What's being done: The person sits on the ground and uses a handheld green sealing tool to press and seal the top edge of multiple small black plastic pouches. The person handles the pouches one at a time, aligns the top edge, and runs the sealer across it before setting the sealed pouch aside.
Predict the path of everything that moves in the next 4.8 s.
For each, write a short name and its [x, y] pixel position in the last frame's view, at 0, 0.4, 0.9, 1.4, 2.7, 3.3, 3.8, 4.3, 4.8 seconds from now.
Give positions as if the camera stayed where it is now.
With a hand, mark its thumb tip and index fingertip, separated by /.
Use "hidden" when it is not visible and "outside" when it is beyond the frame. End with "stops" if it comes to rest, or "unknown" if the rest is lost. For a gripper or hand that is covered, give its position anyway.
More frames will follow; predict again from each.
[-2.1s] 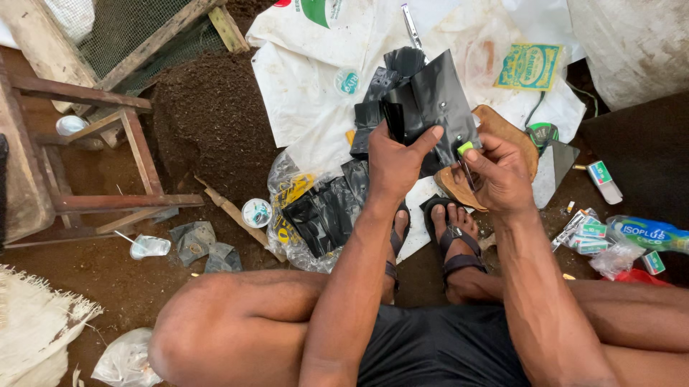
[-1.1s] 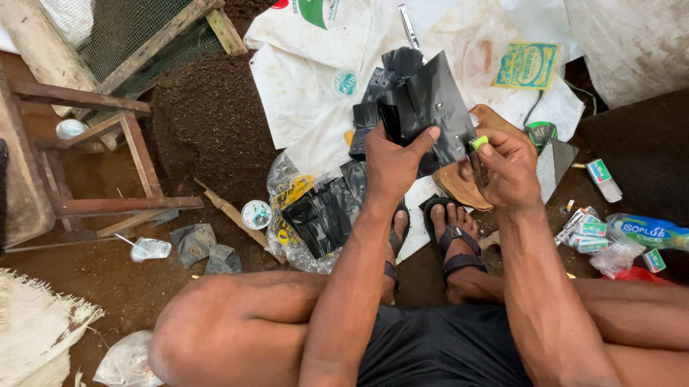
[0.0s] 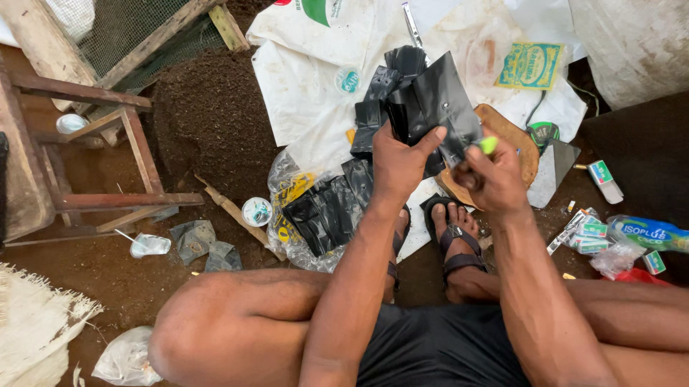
green-tipped metal stapler: [483, 154] [480, 143] [484, 144] [489, 142] [460, 156] [457, 164] [457, 162] [456, 161] [470, 154]
stack of black plastic pouches: [411, 116] [398, 126] [407, 119] [402, 119] [377, 115] [390, 116] stops
small black plastic pouch: [448, 106] [432, 101] hidden hidden hidden hidden hidden hidden hidden
small black plastic pouch: hidden hidden [433, 116] [431, 116] [405, 99] [423, 106] stops
left hand: [445, 128]/[433, 119] [400, 120]/[411, 105] [435, 131]/[429, 119] [434, 130]/[423, 119] [408, 118]/[394, 106] [427, 125]/[411, 110] stops
right hand: [471, 152]/[465, 136] [455, 140]/[462, 141] [449, 150]/[459, 150] [454, 144]/[460, 144] [473, 153]/[454, 140] [468, 153]/[447, 150] [467, 149]/[450, 148] [463, 150]/[452, 155] [485, 142]/[465, 137]

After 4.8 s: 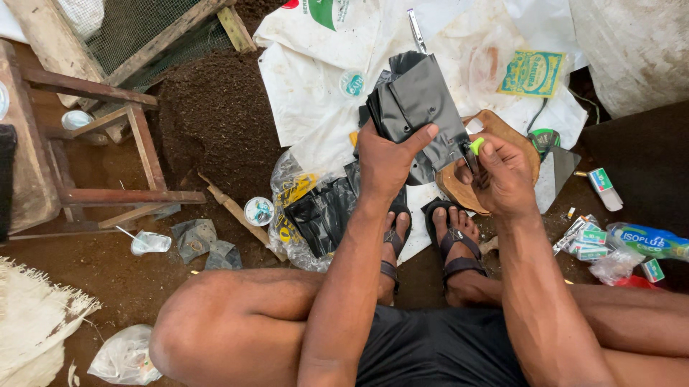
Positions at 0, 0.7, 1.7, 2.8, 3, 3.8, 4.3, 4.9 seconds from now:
green-tipped metal stapler: [475, 157] [469, 163] [455, 168] [485, 148] [486, 146] [450, 163] [451, 160] [451, 157]
left hand: [436, 128]/[421, 109] [434, 124]/[419, 107] [439, 128]/[423, 112] [420, 125]/[405, 112] stops
right hand: [490, 146]/[470, 140] [484, 151]/[459, 142] [461, 156]/[452, 160] [452, 152]/[460, 149] [473, 145]/[464, 144] [459, 155]/[439, 148] [459, 153]/[444, 151] [459, 150]/[445, 150]

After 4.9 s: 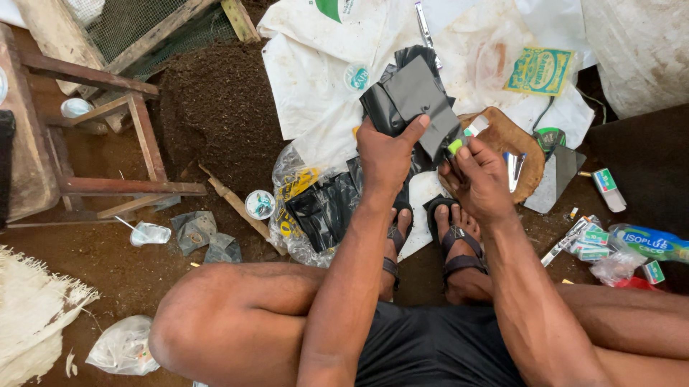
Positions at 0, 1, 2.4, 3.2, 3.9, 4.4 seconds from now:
green-tipped metal stapler: [455, 156] [470, 153] [472, 147] [489, 146] [503, 147] [539, 139]
stack of black plastic pouches: [395, 114] [394, 115] [398, 114] [418, 121] [414, 125] [429, 138]
small black plastic pouch: [424, 109] [426, 110] [429, 112] [449, 76] stops
small black plastic pouch: hidden hidden hidden hidden [448, 117] [478, 119]
left hand: [425, 119]/[411, 107] [426, 119]/[412, 105] [430, 123]/[417, 111] [435, 125]/[427, 121] [439, 135]/[433, 122] [439, 151]/[440, 134]
right hand: [464, 149]/[450, 149] [482, 145]/[463, 145] [467, 151]/[455, 150] [447, 152]/[462, 147] [466, 148]/[470, 134] [499, 143]/[502, 133]

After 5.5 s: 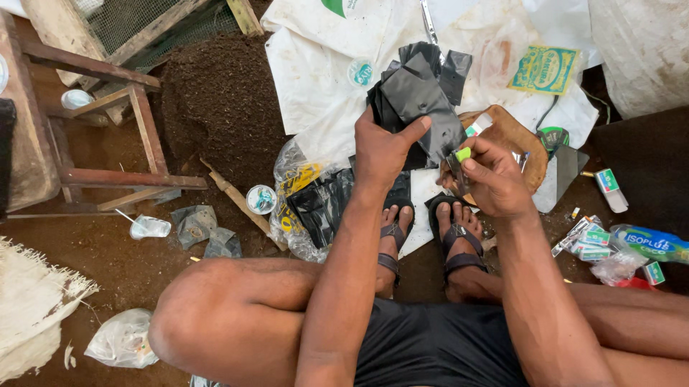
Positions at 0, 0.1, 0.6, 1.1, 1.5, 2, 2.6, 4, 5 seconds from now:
green-tipped metal stapler: [460, 166] [461, 166] [463, 163] [462, 164] [474, 159] [473, 159] [457, 168] [486, 142] [468, 147]
stack of black plastic pouches: [396, 111] [396, 111] [403, 114] [404, 115] [402, 114] [403, 115] [402, 113] [410, 117] [384, 106]
left hand: [427, 121]/[414, 99] [429, 121]/[415, 99] [434, 123]/[420, 104] [435, 125]/[422, 104] [432, 126]/[419, 103] [434, 128]/[422, 104] [435, 123]/[422, 103] [427, 128]/[418, 112] [409, 115]/[400, 103]
right hand: [467, 162]/[457, 155] [469, 162]/[457, 157] [468, 159]/[456, 150] [465, 161]/[458, 154] [482, 153]/[468, 142] [478, 151]/[472, 148] [463, 164]/[450, 159] [464, 140]/[459, 139] [486, 139]/[461, 140]

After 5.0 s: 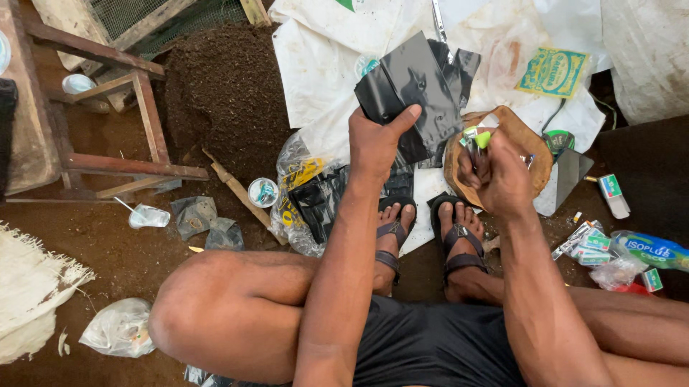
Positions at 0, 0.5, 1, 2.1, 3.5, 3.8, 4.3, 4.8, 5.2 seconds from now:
green-tipped metal stapler: [476, 146] [460, 151] [463, 150] [476, 145] [462, 154] [496, 139] [489, 138] [504, 141] [511, 140]
stack of black plastic pouches: [393, 102] [404, 106] [407, 107] [408, 109] [412, 111] [412, 113] [411, 121] [408, 123] [414, 129]
small black plastic pouch: [422, 91] [433, 95] [440, 98] [440, 101] [447, 103] [446, 107] [449, 88] stops
small black plastic pouch: hidden hidden hidden hidden hidden hidden hidden [440, 120] [454, 124]
left hand: [417, 111]/[408, 99] [428, 113]/[417, 96] [436, 116]/[425, 102] [435, 120]/[425, 104] [442, 118]/[425, 101] [441, 125]/[426, 108] [425, 120]/[428, 110] [436, 131]/[427, 121] [439, 135]/[433, 120]
right hand: [494, 139]/[469, 139] [476, 145]/[456, 142] [475, 141]/[457, 139] [488, 136]/[478, 151] [467, 142]/[462, 152] [474, 142]/[475, 142] [472, 137]/[465, 138] [469, 141]/[479, 135] [475, 134]/[483, 133]

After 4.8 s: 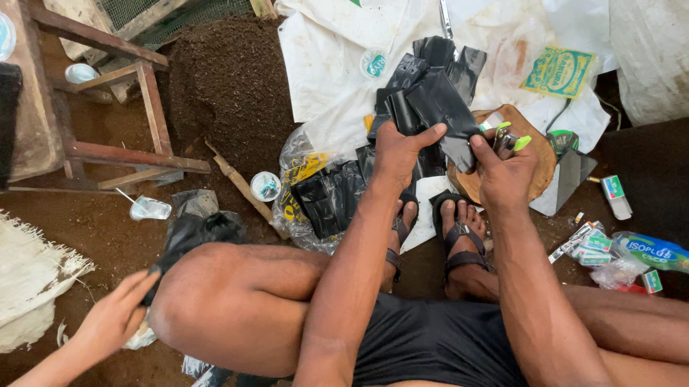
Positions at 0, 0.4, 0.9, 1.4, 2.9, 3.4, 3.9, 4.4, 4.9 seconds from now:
green-tipped metal stapler: [510, 141] [517, 140] [501, 141] [468, 149] [477, 146] [478, 145] [462, 158] [461, 156] [498, 140]
stack of black plastic pouches: [415, 120] [421, 127] [414, 121] [399, 108] [409, 111] [412, 113] [406, 113] [411, 114] [412, 117]
small black plastic pouch: [447, 118] [460, 122] [448, 112] [434, 97] [443, 101] [446, 103] [442, 99] [448, 102] [449, 104]
left hand: [442, 129]/[434, 119] [446, 133]/[440, 118] [437, 124]/[431, 117] [424, 110]/[414, 101] [436, 117]/[426, 111] [438, 119]/[430, 113] [435, 115]/[424, 106] [440, 116]/[429, 111] [438, 120]/[428, 113]
right hand: [475, 140]/[485, 134] [481, 134]/[490, 132] [465, 142]/[474, 133] [481, 144]/[464, 142] [488, 140]/[473, 137] [488, 137]/[479, 139] [474, 150]/[459, 147] [469, 148]/[460, 148] [469, 140]/[475, 144]

